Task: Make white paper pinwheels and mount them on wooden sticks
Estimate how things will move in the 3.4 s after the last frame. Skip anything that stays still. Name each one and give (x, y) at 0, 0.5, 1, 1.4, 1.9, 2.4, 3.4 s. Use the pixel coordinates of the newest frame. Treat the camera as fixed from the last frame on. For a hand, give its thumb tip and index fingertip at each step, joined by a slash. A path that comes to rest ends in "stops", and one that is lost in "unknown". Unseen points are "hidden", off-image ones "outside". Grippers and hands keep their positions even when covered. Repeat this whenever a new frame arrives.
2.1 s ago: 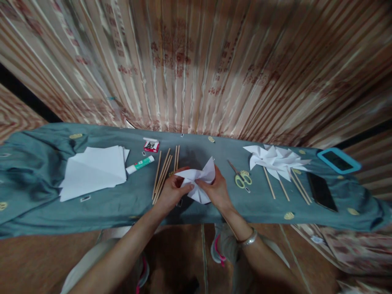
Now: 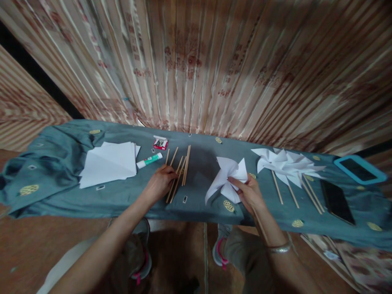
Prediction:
white paper pinwheel: (228, 179) (229, 179) (229, 186) (203, 221) (211, 231) stops
wooden stick: (175, 180) (176, 186) (184, 189) (199, 197) (205, 211) (210, 208) (185, 208)
left hand: (173, 179)/(178, 180) (175, 182)/(179, 184) (190, 188)/(194, 179) (201, 205)/(204, 201) (205, 218)/(211, 213) (208, 223)/(212, 217) (195, 196)/(198, 195)
right hand: (228, 178)/(232, 171) (229, 178)/(233, 172) (227, 187)/(229, 179) (225, 223)/(211, 209) (239, 234)/(224, 215) (234, 227)/(229, 210) (232, 222)/(224, 213)

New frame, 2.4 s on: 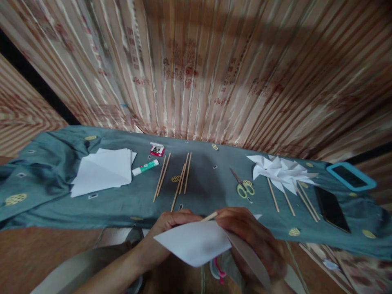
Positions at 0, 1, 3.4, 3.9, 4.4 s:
white paper pinwheel: (205, 242) (206, 244) hidden hidden (315, 213)
wooden stick: (205, 219) (180, 219) hidden hidden (210, 274)
left hand: (203, 234)/(207, 228) (191, 206)/(194, 204) unknown

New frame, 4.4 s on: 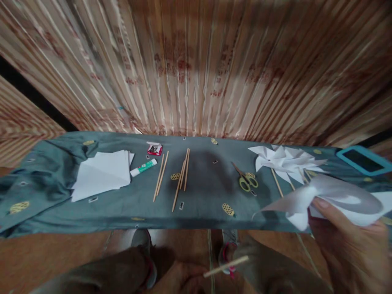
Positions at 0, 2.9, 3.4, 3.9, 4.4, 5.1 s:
white paper pinwheel: (325, 202) (188, 213) (189, 213) (181, 215) (176, 220) (178, 222)
wooden stick: (214, 271) (197, 202) (197, 202) (181, 197) (183, 201) (185, 203)
left hand: (209, 282)/outside (185, 212)/(187, 217) (183, 209)/(190, 213) (182, 200)/(189, 192) (183, 204)/(192, 199) (182, 209)/(191, 202)
right hand: (324, 224)/(329, 211) (204, 204)/(198, 201) (206, 204)/(199, 200) (198, 204)/(191, 202) (191, 210)/(187, 208) (191, 209)/(186, 208)

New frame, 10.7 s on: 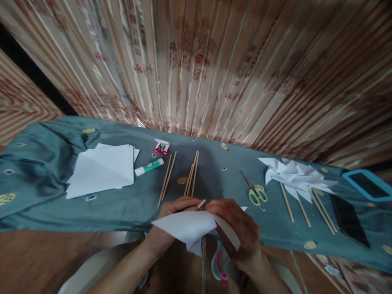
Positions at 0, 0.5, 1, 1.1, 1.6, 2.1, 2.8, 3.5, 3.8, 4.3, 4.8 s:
white paper pinwheel: (196, 227) (195, 227) (195, 226) (195, 225) (195, 226) (195, 225) (196, 225) (196, 231) (200, 222) (203, 212) (201, 211)
wooden stick: (200, 206) (201, 208) (201, 208) (201, 208) (201, 208) (201, 208) (199, 211) (181, 223) hidden hidden hidden
left hand: (200, 211)/(204, 205) (198, 217)/(202, 208) (199, 218)/(203, 209) (199, 218)/(203, 208) (201, 216)/(204, 208) (200, 216)/(204, 209) (201, 217)/(205, 210) (201, 221)/(205, 216) (196, 219)/(205, 216) (196, 212)/(201, 219) (203, 213)/(203, 213)
right hand: (215, 224)/(207, 213) (213, 222)/(205, 212) (214, 222)/(205, 212) (215, 221)/(205, 212) (214, 223)/(205, 213) (214, 222)/(205, 214) (212, 217)/(206, 214) (213, 231)/(205, 213) (211, 218)/(203, 211) (205, 209)/(206, 216) (203, 210)/(204, 215)

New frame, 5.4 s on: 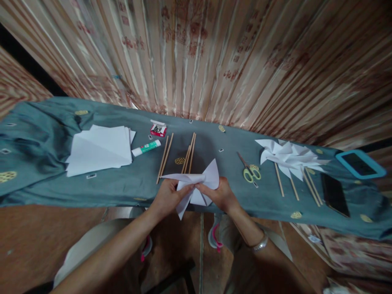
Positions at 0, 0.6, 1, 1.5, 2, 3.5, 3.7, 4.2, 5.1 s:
white paper pinwheel: (195, 185) (194, 187) (194, 187) (195, 187) (195, 187) (196, 185) (195, 183) (203, 183) (209, 181)
wooden stick: (173, 178) (172, 178) (173, 179) hidden hidden hidden hidden hidden (182, 190)
left hand: (195, 185)/(197, 184) (194, 186)/(196, 188) (196, 186)/(196, 188) (199, 191)/(197, 183) (197, 188)/(196, 182) (197, 187)/(196, 182) (197, 186)/(196, 181) (197, 199)/(198, 179) (187, 191)/(195, 188)
right hand: (196, 185)/(196, 187) (195, 187)/(196, 189) (196, 187)/(198, 190) (197, 187)/(200, 191) (197, 187)/(198, 192) (197, 185)/(198, 192) (197, 184)/(197, 191) (204, 182)/(202, 185) (211, 179)/(206, 178)

